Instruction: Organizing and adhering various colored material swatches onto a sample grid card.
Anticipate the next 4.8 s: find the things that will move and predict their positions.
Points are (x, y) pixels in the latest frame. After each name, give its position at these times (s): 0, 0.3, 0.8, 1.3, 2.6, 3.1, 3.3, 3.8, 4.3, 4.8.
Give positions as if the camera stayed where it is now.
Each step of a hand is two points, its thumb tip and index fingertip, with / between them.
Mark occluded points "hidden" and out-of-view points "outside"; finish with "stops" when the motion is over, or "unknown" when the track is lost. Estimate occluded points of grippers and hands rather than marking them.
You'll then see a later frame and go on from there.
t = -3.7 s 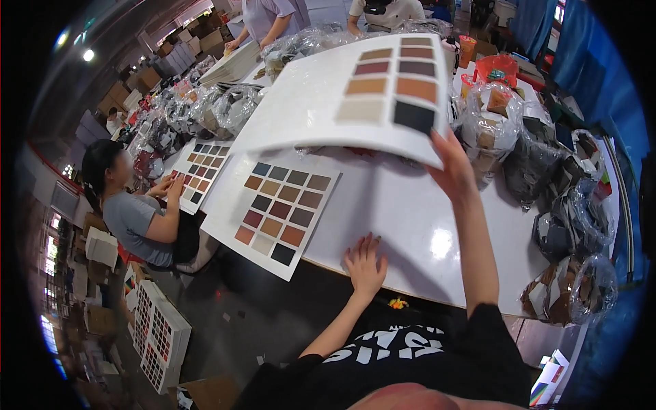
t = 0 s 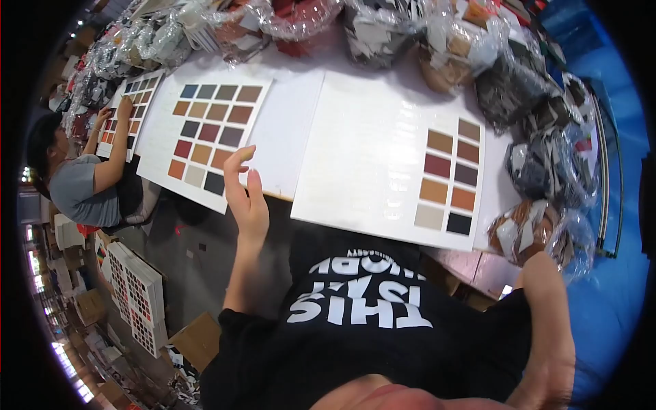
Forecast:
orange swatch: hidden hidden hidden hidden (236, 11) (220, 85) (228, 155) (367, 215) (377, 215) (377, 212)
dark red swatch: hidden hidden hidden hidden (279, 15) (287, 9) (304, 2) (415, 188) (399, 181) (399, 181)
left hand: (255, 166)/(252, 145) (237, 45)/(239, 34) (245, 18)/(238, 16) (241, 7)/(237, 9) outside (210, 79)/(207, 64) (228, 157)/(211, 133) (360, 207)/(360, 206) (373, 207)/(373, 204) (375, 204)/(372, 203)
right hand: outside (517, 185)/(523, 141) (335, 42)/(329, 28) (290, 20)/(290, 16) (287, 18)/(284, 8) (298, 5)/(297, 1) (319, 1)/outside (426, 186)/(430, 192) (407, 190)/(410, 196) (407, 189)/(411, 196)

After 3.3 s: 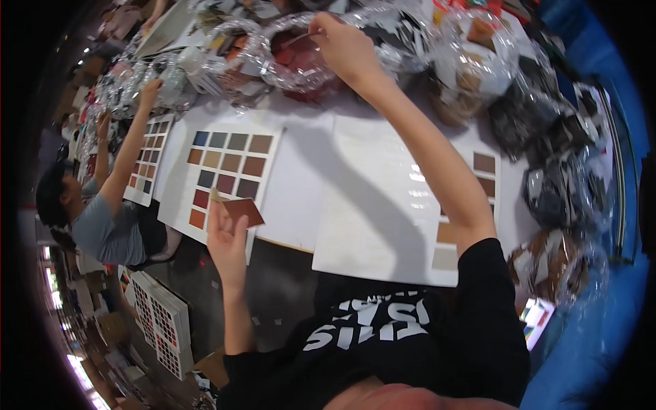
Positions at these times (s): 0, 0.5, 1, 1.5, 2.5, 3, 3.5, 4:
orange swatch: (243, 213) (388, 262) (398, 255) (398, 251) (411, 255) (410, 254) (411, 253) (406, 250)
dark red swatch: (299, 40) (432, 231) (415, 226) stops
left hand: (243, 218)/(223, 194) (378, 257)/(378, 256) (392, 252)/(391, 250) (393, 248)/(390, 248) (374, 271)/(386, 258) (386, 280)/(395, 259) (410, 282)/(422, 259) (368, 67)/(373, 57)
right hand: (315, 39)/(316, 34) (443, 226)/(447, 231) (425, 228)/(428, 234) (425, 228)/(429, 235) (422, 257)/(426, 262) (419, 256)/(425, 262) (481, 237)/(497, 226) (479, 224)/(495, 209)

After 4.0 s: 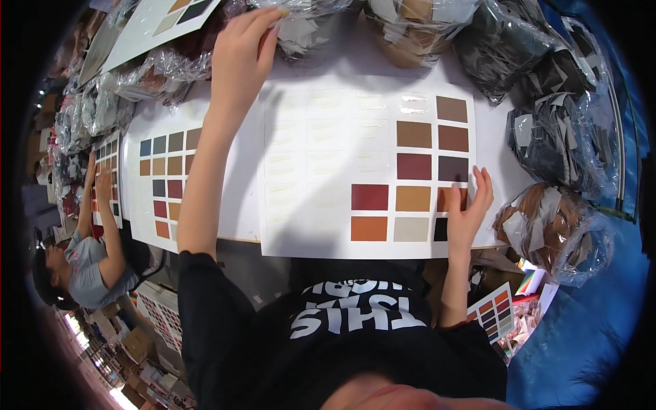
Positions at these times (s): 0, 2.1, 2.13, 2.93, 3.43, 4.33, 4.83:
tan swatch: hidden (427, 110) (418, 122) (370, 137) stops
charcoal swatch: hidden hidden hidden (342, 176) (351, 168) (369, 165) (367, 167)
left hand: (272, 26)/(278, 12) outside outside (332, 163)/(333, 161) (345, 158)/(341, 157) (328, 181)/(335, 163) (349, 200)/(352, 178)
right hand: (456, 186)/(475, 167) (453, 101)/(455, 103) (439, 117)/(443, 124) (383, 130)/(392, 141) (383, 130)/(392, 140) (384, 167)/(391, 175) (381, 169)/(389, 176)

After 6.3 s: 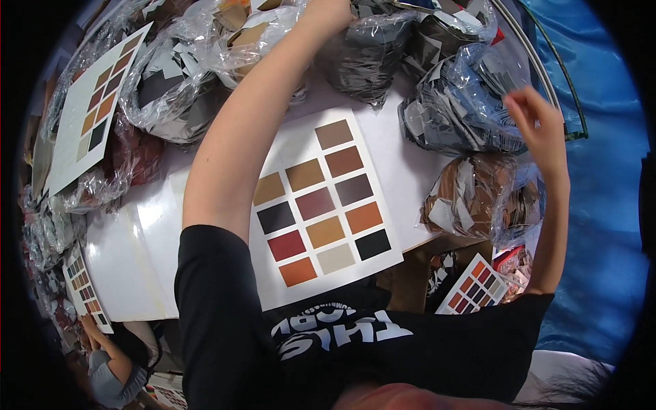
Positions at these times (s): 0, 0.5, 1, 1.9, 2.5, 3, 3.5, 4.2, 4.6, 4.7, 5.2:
olive gray swatch: hidden hidden hidden (405, 179) (299, 153) (295, 151) (293, 145) stops
slate gray swatch: hidden hidden hidden hidden (294, 198) (294, 190) (270, 180) (257, 164) stops
left hand: (348, 15)/(344, 14) (342, 13)/(340, 13) (363, 12)/(358, 8) (356, 5)/outside (286, 202)/(279, 198) (287, 188)/(282, 185) (261, 183)/(259, 182) (250, 199)/(245, 177) (256, 199)/(250, 176) (260, 198)/(254, 173) (278, 187)/(274, 163)
right hand: (506, 103)/(510, 100) (466, 19)/(472, 10) (470, 18)/(472, 17) (427, 183)/(433, 181) (313, 144)/(318, 148) (313, 146)/(317, 150) (302, 161)/(306, 150) (268, 158)/(278, 161) (270, 157)/(282, 157) (277, 155)/(288, 145) (360, 365)/(382, 367)

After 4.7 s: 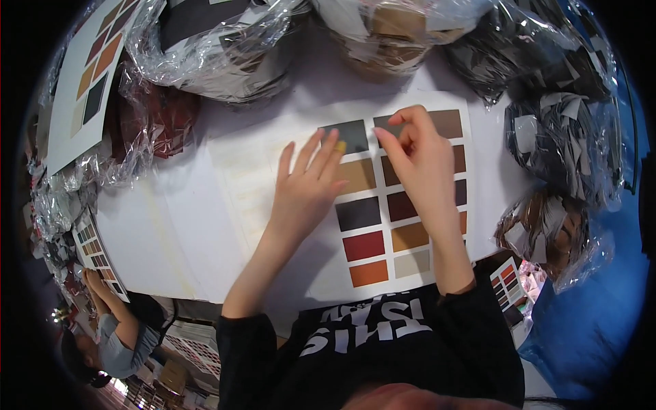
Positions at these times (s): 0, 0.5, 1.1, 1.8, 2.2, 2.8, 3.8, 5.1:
caramel brown swatch: hidden hidden hidden hidden hidden (581, 219) (312, 181) (306, 187)
blue swatch: hidden hidden hidden hidden (615, 219) (316, 235) (317, 236) (308, 164)
left hand: (337, 179)/(334, 147) (363, 169)/(363, 139) (606, 179)/(609, 172) (590, 129)/(584, 122) (625, 194)/(627, 180) (315, 280)/(313, 272) (280, 238)/(280, 236) (266, 196)/(264, 171)
right hand: (380, 136)/(396, 127) (463, 407)/(478, 407) outside/(508, 407) (570, 242)/(575, 231) (571, 222)/(571, 214) (582, 217)/(584, 207) (320, 173)/(332, 179) (308, 164)/(322, 169)

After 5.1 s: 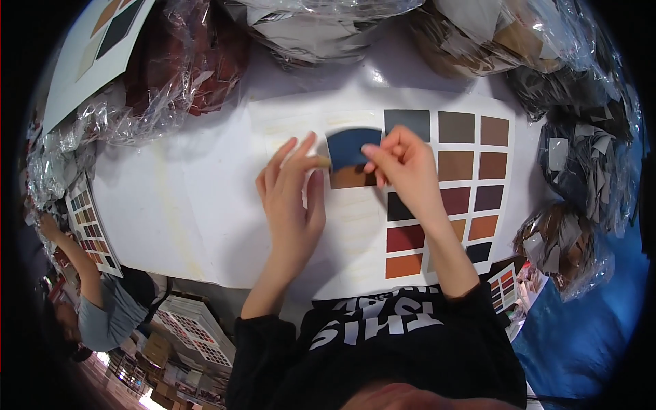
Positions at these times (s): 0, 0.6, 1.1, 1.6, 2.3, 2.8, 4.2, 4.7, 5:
white swatch grid card: (387, 197) (387, 197) (387, 197) (387, 197) (223, 244) (166, 247) stops
white swatch grid card: (92, 51) (92, 51) (92, 51) (92, 51) (92, 51) (92, 51) (384, 206) (376, 198) (376, 198)
blue swatch: (354, 147) (350, 139) (343, 131) (331, 101) (121, 205) stops
left hand: (314, 176)/(320, 149) (330, 172)/(330, 141) (337, 169)/(335, 134) (371, 171)/(375, 132) (403, 324)/(409, 306) (312, 233)/(289, 222) (269, 262)/(246, 238) (75, 132)/(70, 117) (94, 89)/(93, 84)
right hand: (365, 147)/(380, 155) (363, 133)/(376, 142) (375, 127)/(396, 131) (503, 217)/(519, 205) (324, 260)/(309, 223) (153, 17)/(173, 25) (490, 240)/(496, 218) (475, 211)/(464, 198) (414, 180)/(377, 172)

